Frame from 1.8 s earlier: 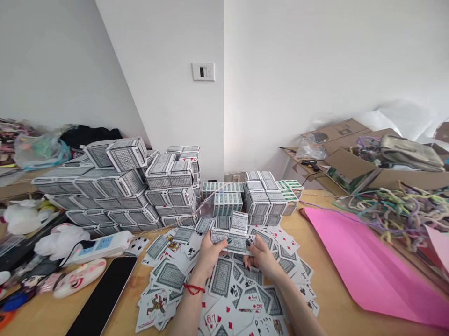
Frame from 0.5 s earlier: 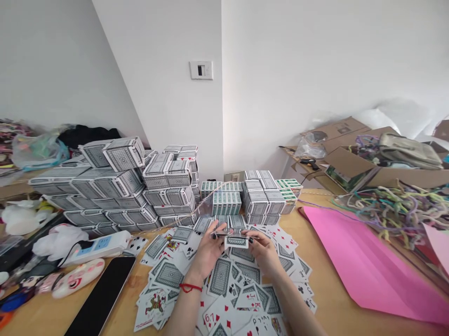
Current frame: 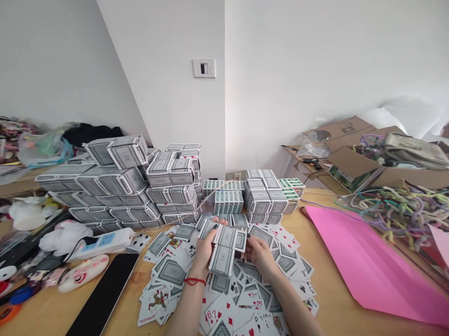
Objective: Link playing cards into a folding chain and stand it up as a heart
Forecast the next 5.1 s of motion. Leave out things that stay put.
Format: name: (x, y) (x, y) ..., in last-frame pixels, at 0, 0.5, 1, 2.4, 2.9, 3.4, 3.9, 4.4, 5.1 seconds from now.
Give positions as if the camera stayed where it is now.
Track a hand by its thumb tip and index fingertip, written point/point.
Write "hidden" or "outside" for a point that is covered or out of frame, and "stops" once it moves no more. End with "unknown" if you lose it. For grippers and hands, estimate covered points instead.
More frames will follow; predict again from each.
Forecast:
chain of linked playing cards: (227, 248) (233, 246) (236, 245) (235, 245) (230, 243) stops
left hand: (217, 229)/(217, 217) (223, 233)/(225, 235) (225, 235)/(224, 236) (227, 234)/(227, 248) (223, 232)/(221, 247) (221, 232)/(220, 244) (222, 232)/(218, 248) stops
right hand: (247, 237)/(244, 244) (249, 235)/(248, 240) (251, 235)/(249, 236) (249, 235)/(250, 242) (251, 235)/(251, 240) (254, 235)/(255, 241) (255, 234)/(255, 240) (255, 234)/(256, 242) (256, 236)/(256, 244)

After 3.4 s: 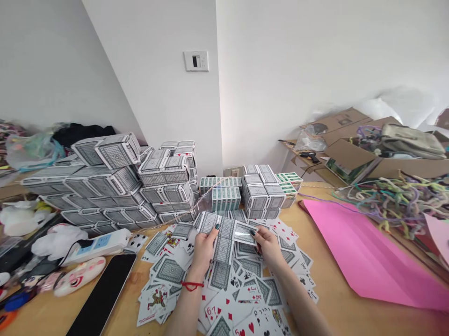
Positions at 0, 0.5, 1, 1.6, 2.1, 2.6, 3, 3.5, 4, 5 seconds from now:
chain of linked playing cards: (227, 239) (228, 239) (228, 240) (229, 240) (230, 241) (231, 239) (230, 242) (235, 244) stops
left hand: (218, 230)/(218, 242) (220, 230)/(216, 246) (220, 230)/(219, 245) (221, 231)/(218, 247) (222, 232)/(224, 233) unknown

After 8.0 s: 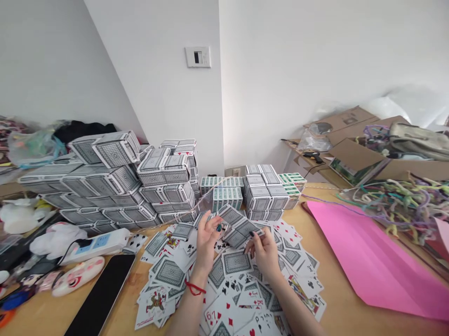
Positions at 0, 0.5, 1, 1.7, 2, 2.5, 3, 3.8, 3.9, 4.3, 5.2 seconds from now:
chain of linked playing cards: (238, 227) (232, 235) (232, 238) (225, 240) (225, 239) (226, 231) stops
left hand: (217, 227)/(211, 213) (218, 229)/(214, 218) (212, 229)/(213, 223) (216, 228)/(211, 218) (216, 228)/(211, 219) (212, 225)/(208, 213) (228, 234)/(224, 220) (230, 235)/(227, 226) (230, 235)/(226, 225) (229, 234)/(226, 225) (222, 230)/(223, 229)
right hand: (254, 232)/(257, 239) (245, 237)/(247, 243) (246, 238)/(248, 247) (236, 257)/(226, 244) (237, 256)/(226, 243) (247, 243)/(242, 231) (240, 239)/(242, 244) (238, 242)/(243, 248) (238, 242)/(243, 248) (238, 243)/(244, 250) (240, 240)/(244, 245)

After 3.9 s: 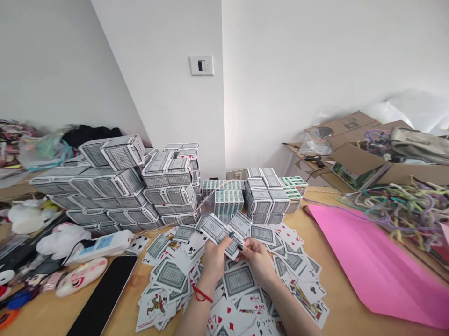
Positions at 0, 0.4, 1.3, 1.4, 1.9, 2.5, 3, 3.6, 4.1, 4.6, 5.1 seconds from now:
chain of linked playing cards: (226, 234) (225, 235) (224, 234) (224, 234) (226, 238) (236, 237) (239, 235) (241, 237) (240, 236) stops
left hand: (231, 237)/(227, 228) (231, 237)/(227, 227) (223, 233)/(224, 232) (222, 232)/(224, 232) (216, 231)/(219, 225) (236, 244)/(236, 246) (240, 241)/(242, 252) (244, 243)/(247, 256) (241, 242)/(243, 256) (239, 242)/(241, 248) (240, 240)/(241, 254)
right hand: (239, 245)/(244, 251) (239, 246)/(245, 253) (242, 243)/(245, 249) (243, 242)/(245, 246) (242, 242)/(245, 247) (249, 239)/(252, 243) (254, 234)/(254, 248) (259, 235)/(257, 247) (257, 235)/(254, 248) (260, 234)/(251, 255) (259, 234)/(248, 252)

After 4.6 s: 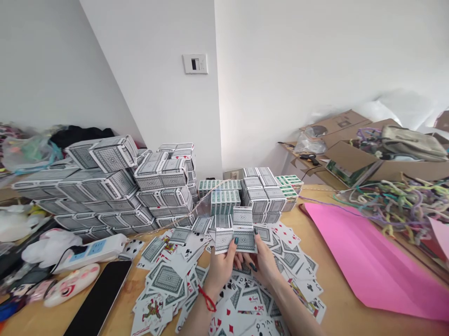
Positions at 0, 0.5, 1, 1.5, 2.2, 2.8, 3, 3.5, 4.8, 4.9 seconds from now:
chain of linked playing cards: (236, 236) (235, 235) (234, 235) (230, 234) (210, 230) (210, 229) (211, 229) (212, 230) (214, 240) (215, 240)
red-suit playing card with grey back: (262, 233) (262, 233) (262, 233) (262, 233) (254, 238) (256, 236) (254, 232) (245, 230) (246, 244) (247, 244)
left hand: (237, 243)/(238, 248) (237, 241)/(239, 255) (236, 241)/(237, 252) (228, 239)/(229, 242) (209, 232)/(209, 230) (208, 233)/(208, 230) (210, 232)/(210, 232) (212, 232)/(211, 231) (217, 238)/(218, 225) (218, 238)/(219, 225)
right hand: (257, 234)/(249, 255) (256, 234)/(246, 253) (247, 237)/(244, 248) (249, 237)/(240, 245) (257, 234)/(261, 227) (258, 233)/(258, 234) (256, 233)/(253, 230) (262, 237)/(256, 233) (249, 241)/(242, 229) (249, 241)/(242, 229)

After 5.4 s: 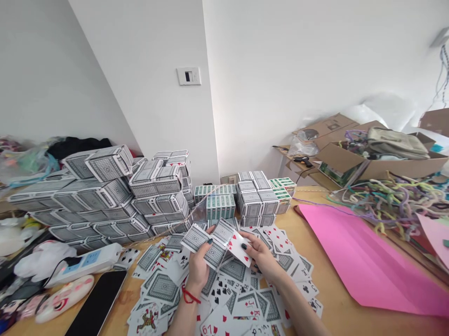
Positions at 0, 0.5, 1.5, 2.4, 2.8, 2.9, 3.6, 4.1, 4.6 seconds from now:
red-suit playing card with grey back: (240, 248) (241, 250) (240, 253) (244, 257) (245, 257) (246, 257) (237, 246) (239, 246) (241, 248)
left hand: (212, 243)/(212, 232) (212, 244)/(212, 230) (211, 245)/(214, 232) (214, 246)/(218, 235) (216, 247)/(219, 235) (217, 248)/(220, 237) (207, 242)/(210, 231) (211, 244)/(214, 233) (213, 245)/(217, 236)
right hand: (244, 245)/(237, 236) (243, 247)/(238, 249) (241, 251)/(240, 255) (241, 246)/(243, 257) (242, 245)/(246, 256) (242, 245)/(246, 255) (241, 244)/(242, 252) (242, 243)/(242, 255) (242, 244)/(243, 256)

